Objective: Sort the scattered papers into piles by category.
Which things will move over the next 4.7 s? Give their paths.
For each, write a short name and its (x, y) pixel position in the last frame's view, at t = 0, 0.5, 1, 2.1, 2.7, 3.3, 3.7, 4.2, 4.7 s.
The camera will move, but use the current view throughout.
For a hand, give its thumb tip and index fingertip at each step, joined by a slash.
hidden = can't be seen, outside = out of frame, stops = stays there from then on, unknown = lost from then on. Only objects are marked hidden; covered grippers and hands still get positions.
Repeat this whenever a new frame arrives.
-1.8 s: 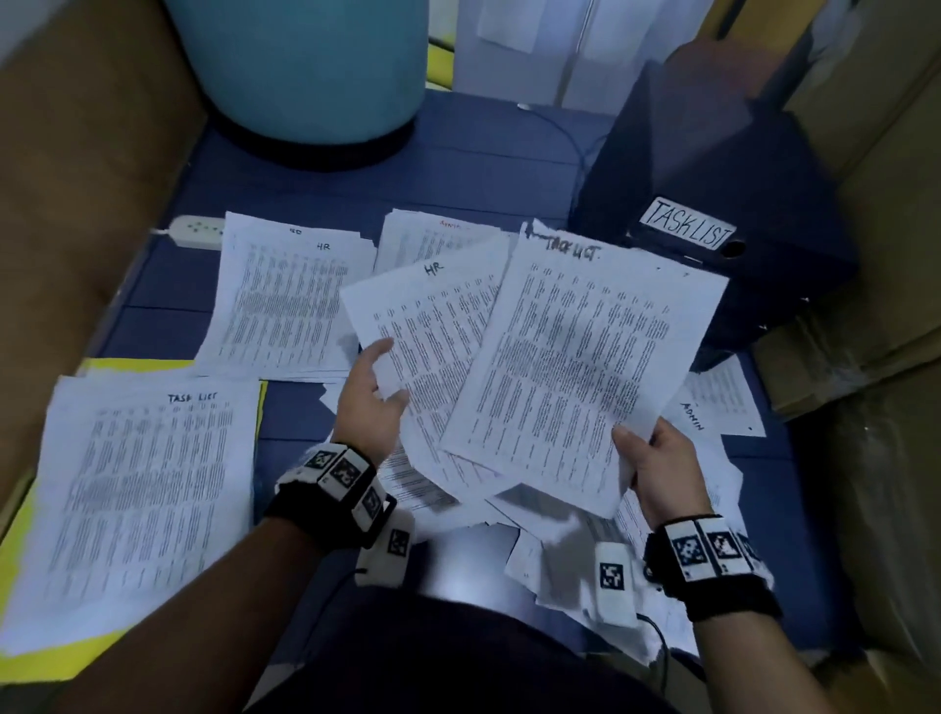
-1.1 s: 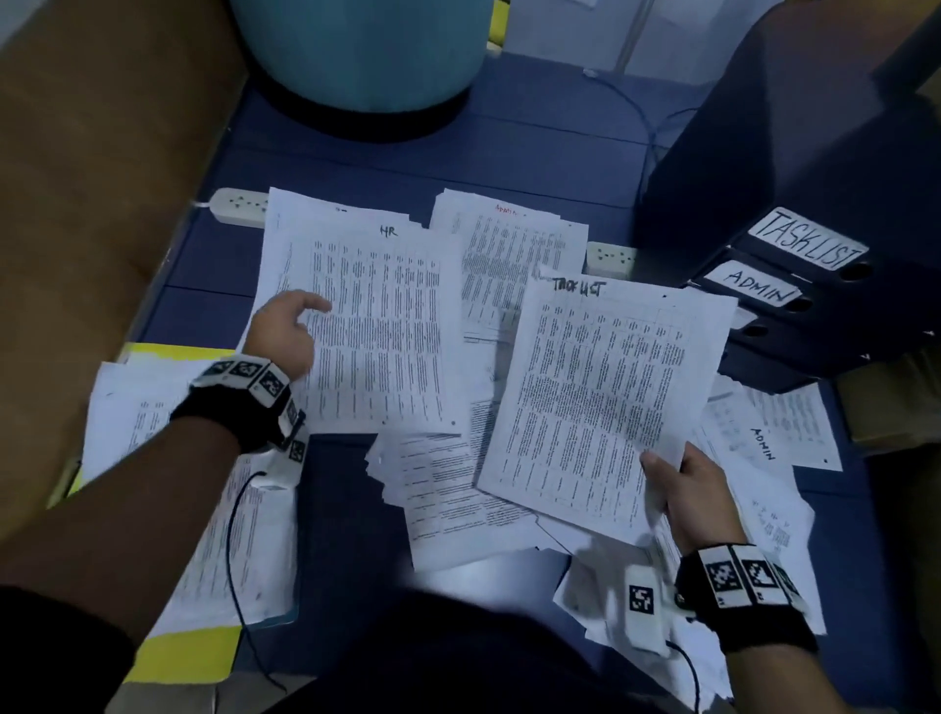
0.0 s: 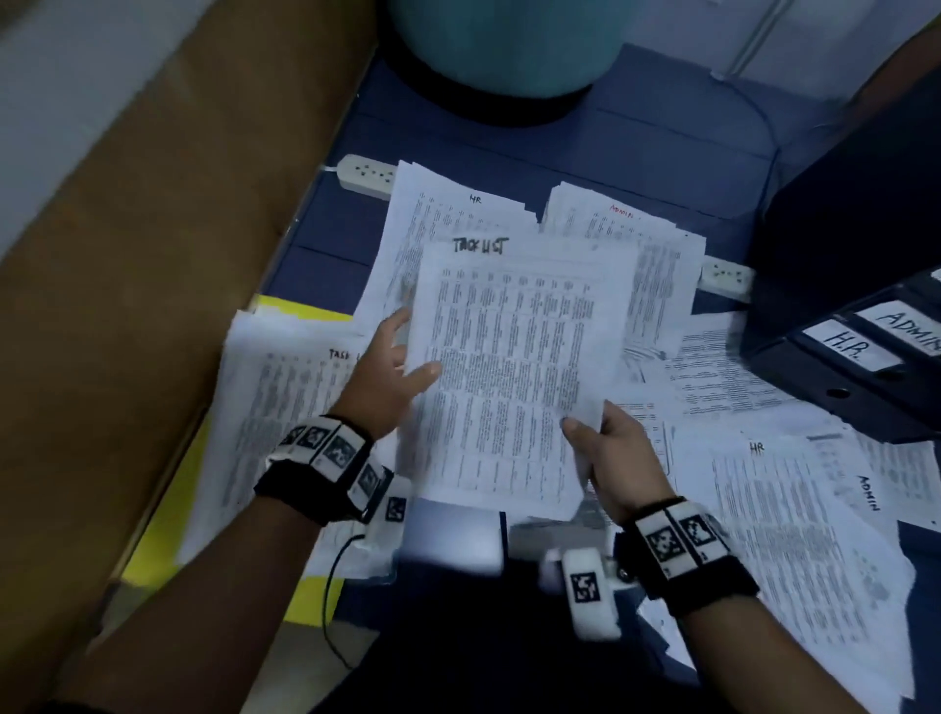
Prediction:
paper sheet with bold black TASK LIST heading: (512, 372) (321, 458) (286, 455) (286, 455) (286, 455) (286, 455) hidden hidden hidden
paper sheet marked TASK LIST in black: (576, 477) (576, 477) (576, 477) (599, 367) (638, 402) (415, 413) (313, 442) (274, 438) (274, 438)
left hand: (433, 359)/(415, 312) (227, 474)/(184, 425) (434, 462)/(430, 427) (546, 423)/(546, 393) (605, 437)/(597, 413) (361, 460)/(341, 442) (218, 512)/(186, 476) (537, 465)/(542, 441) (712, 536)/(712, 508)
right hand: (564, 419)/(554, 418) (391, 494)/(405, 501) (518, 480)/(535, 496) (694, 453)/(677, 478) (775, 462)/(773, 449) (513, 459)/(545, 468) (377, 487)/(398, 497) (620, 489)/(633, 499) (837, 590)/(861, 590)

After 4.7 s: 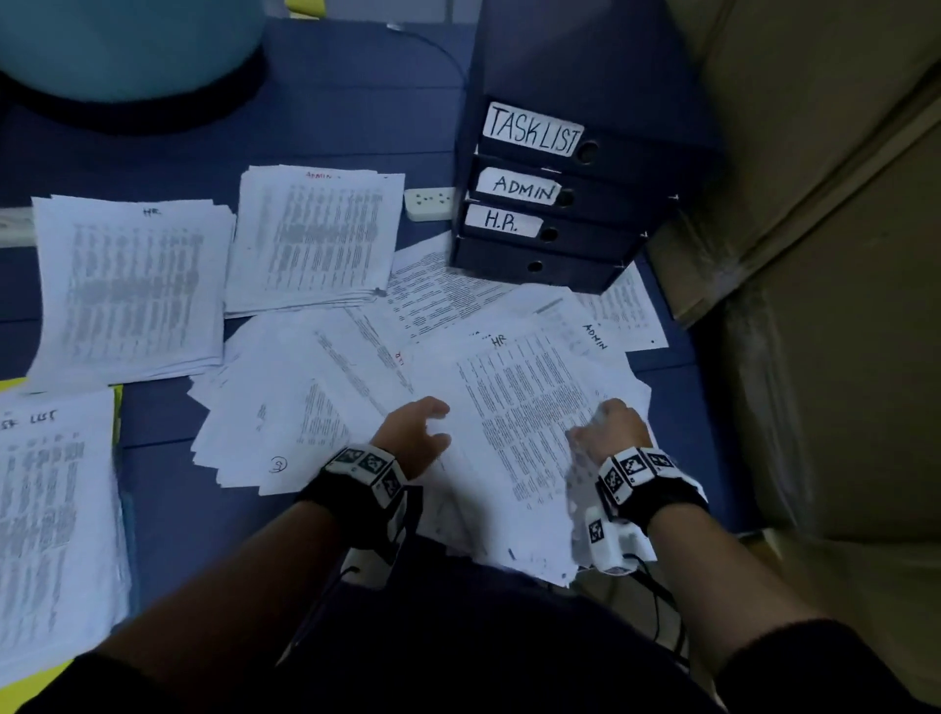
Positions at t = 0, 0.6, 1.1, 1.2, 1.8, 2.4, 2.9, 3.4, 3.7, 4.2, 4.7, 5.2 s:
paper sheet marked HR: (526, 423) (514, 388) (542, 341) (540, 340) (307, 397) (220, 416) (231, 409) (216, 401) (147, 327) hidden hidden hidden
paper sheet marked HR: hidden hidden (360, 446) (360, 446) (360, 446) (360, 446) (407, 413) (374, 319) (304, 356) (215, 387) (210, 403) (241, 402)
left hand: (444, 433)/(446, 409) (421, 411)/(391, 368) (288, 424)/(256, 386) (279, 415)/(249, 384) (202, 396)/(198, 362) (111, 430)/(101, 402) (135, 420)/(130, 397) (132, 405)/(113, 380) (146, 368)/(147, 373) (92, 421)/(72, 395) (81, 444)/(61, 418) (112, 433)/(103, 407)
right hand: (573, 430)/(598, 421) (585, 400)/(589, 415) (591, 384)/(581, 399) (587, 385)/(572, 399) (416, 407)/(423, 410) (449, 426)/(453, 431) (487, 387)/(476, 401) (462, 326)/(447, 334) (383, 358)/(376, 365) (394, 402)/(432, 383) (445, 400)/(445, 393) (459, 364)/(451, 372)

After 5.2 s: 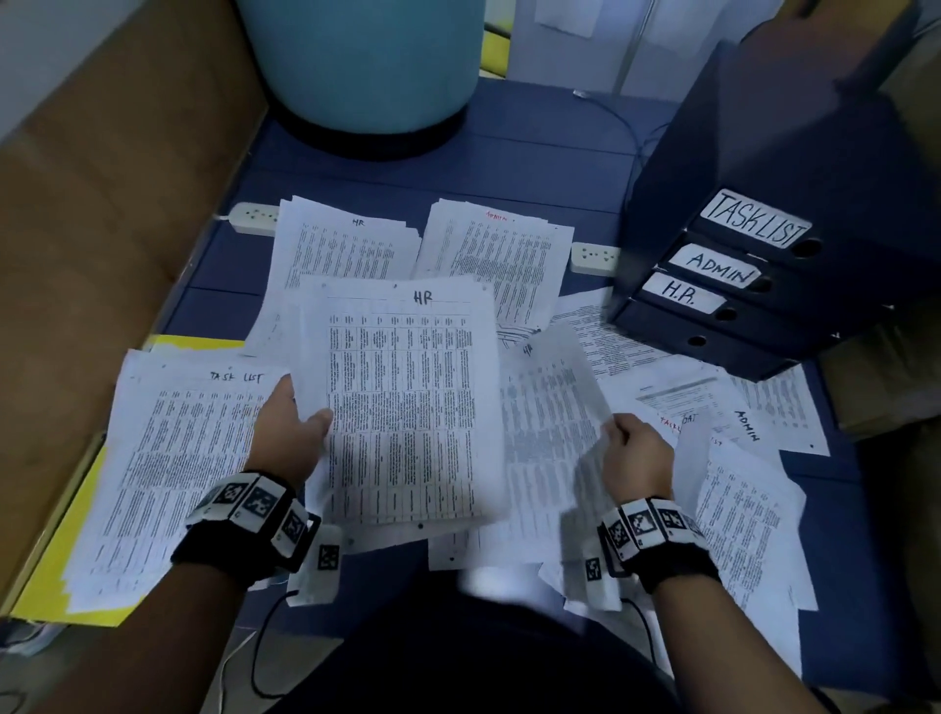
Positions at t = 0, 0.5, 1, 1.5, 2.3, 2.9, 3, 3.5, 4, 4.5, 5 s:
paper sheet marked HR: (404, 405) (502, 416) (520, 390) (529, 351) (339, 275) (324, 290) stops
few paper sheets marked HR: hidden hidden (494, 514) (494, 514) (494, 514) (494, 514) (494, 514) (489, 458) (523, 404) (575, 381) (550, 375)
left hand: (322, 409)/(318, 385) (418, 392)/(414, 361) (440, 382)/(436, 352) (432, 388)/(441, 369) (234, 383)/(231, 366) (328, 396)/(335, 380) (363, 409)/(371, 392) (435, 450)/(431, 420) (442, 414)/(448, 392) (415, 389)/(424, 366) (420, 385)/(418, 363)
right hand: (618, 422)/(605, 427) (616, 385)/(598, 407) (595, 406)/(605, 379) (598, 385)/(597, 361) (392, 335)/(386, 332) (466, 372)/(477, 383) (508, 400)/(516, 409) (561, 475)/(572, 461) (595, 429)/(601, 459) (739, 431)/(727, 441) (647, 417)/(632, 439)

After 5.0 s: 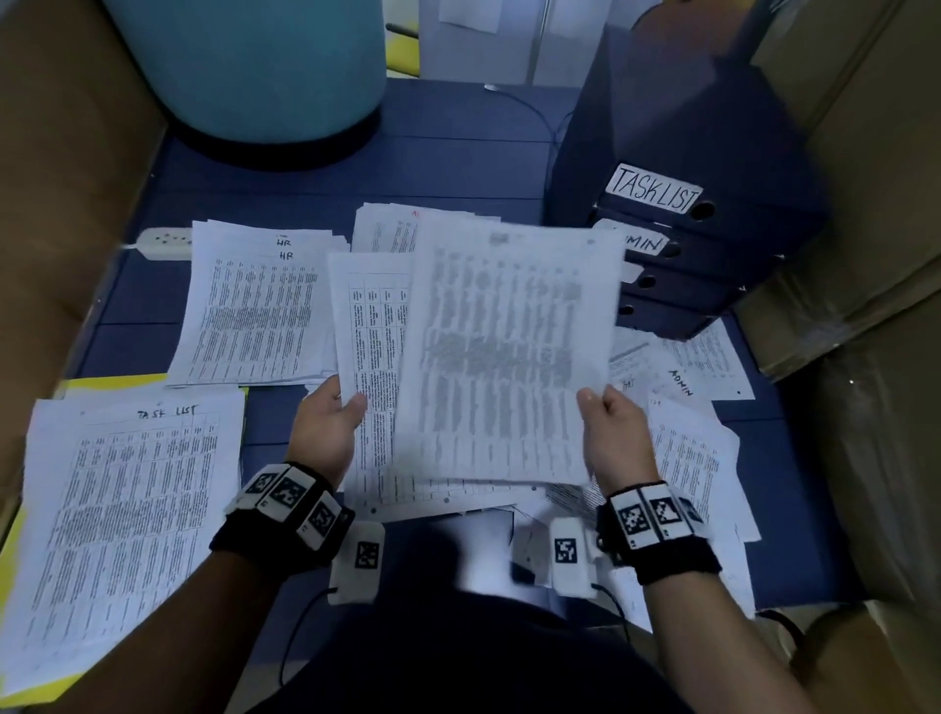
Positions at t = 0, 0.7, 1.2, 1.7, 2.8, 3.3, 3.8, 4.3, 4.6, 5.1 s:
few paper sheets marked HR: (485, 361) (344, 370) (264, 305) (253, 306) stops
paper sheets with red TASKLIST heading: hidden hidden hidden hidden (575, 395) (528, 411) (477, 410) (511, 365) (549, 359) (449, 422)
left hand: (360, 390)/(357, 368) (281, 408)/(280, 387) (162, 399)/(157, 387) (195, 411)/(194, 394) (586, 407)/(566, 404) (512, 407)/(512, 391) (390, 412)/(404, 399) (335, 402)/(353, 386) (359, 395)/(372, 383) (382, 410)/(401, 400)
right hand: (584, 388)/(573, 411) (430, 392)/(433, 402) (335, 342)/(328, 339) (338, 352)/(353, 357) (569, 450)/(562, 449) (608, 414)/(648, 388) (564, 425)/(576, 427) (615, 393)/(610, 373) (656, 387)/(653, 359) (516, 428)/(499, 411)

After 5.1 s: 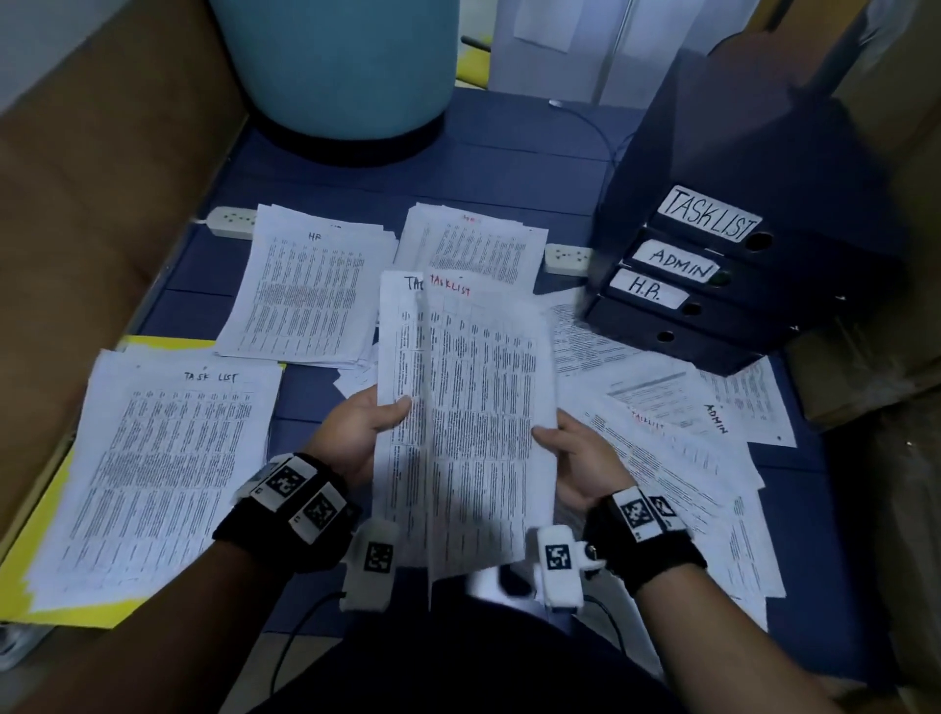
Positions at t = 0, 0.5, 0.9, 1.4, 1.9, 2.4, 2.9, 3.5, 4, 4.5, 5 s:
paper sheets with red TASKLIST heading: (470, 424) (451, 398) (413, 405) (358, 414) (225, 468) (178, 470) stops
bundle of paper sheets marked HR: hidden hidden hidden (602, 486) (602, 486) (602, 486) (602, 486) (609, 492) (592, 437) (586, 406) (600, 402)
left hand: (406, 400)/(426, 392) (362, 410)/(359, 383) (326, 421)/(342, 386) (232, 446)/(240, 421) (61, 494)/(46, 462) (202, 464)/(212, 433) (480, 455)/(491, 435) (525, 449)/(519, 400) (529, 370)/(506, 333) (523, 378)/(513, 394) (508, 387)/(524, 376)
right hand: (536, 437)/(521, 418) (506, 403)/(513, 380) (472, 403)/(477, 396) (402, 432)/(400, 426) (257, 472)/(274, 485) (333, 454)/(342, 463) (618, 487)/(629, 490) (666, 491)/(683, 481) (653, 429)/(653, 425) (646, 413)/(645, 402) (692, 399)/(701, 427)

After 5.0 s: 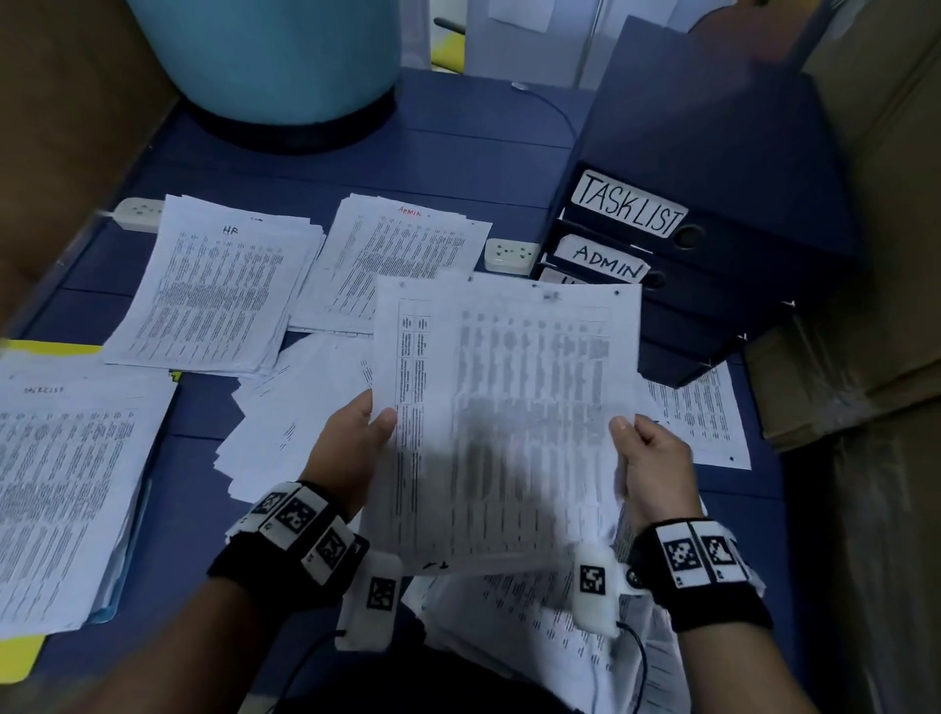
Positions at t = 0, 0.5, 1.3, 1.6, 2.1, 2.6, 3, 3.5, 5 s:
bundle of paper sheets marked HR: (503, 424) (541, 404) (505, 424) (533, 389) (379, 377) (224, 368) (251, 412) (287, 352) (129, 282)
left hand: (393, 406)/(414, 394) (393, 394)/(390, 386) (377, 400)/(384, 380) (314, 404)/(322, 372) (199, 379)/(205, 349) (138, 372)/(129, 325) (179, 395)/(172, 347) (201, 381)/(209, 347) (226, 394)/(234, 381)
right hand: (617, 419)/(623, 454) (680, 429)/(671, 433) (599, 436)/(597, 418) (671, 436)/(678, 415) (559, 430)/(552, 403) (361, 389)/(372, 358) (350, 416)/(374, 399) (385, 378)/(374, 348) (369, 415)/(374, 425)

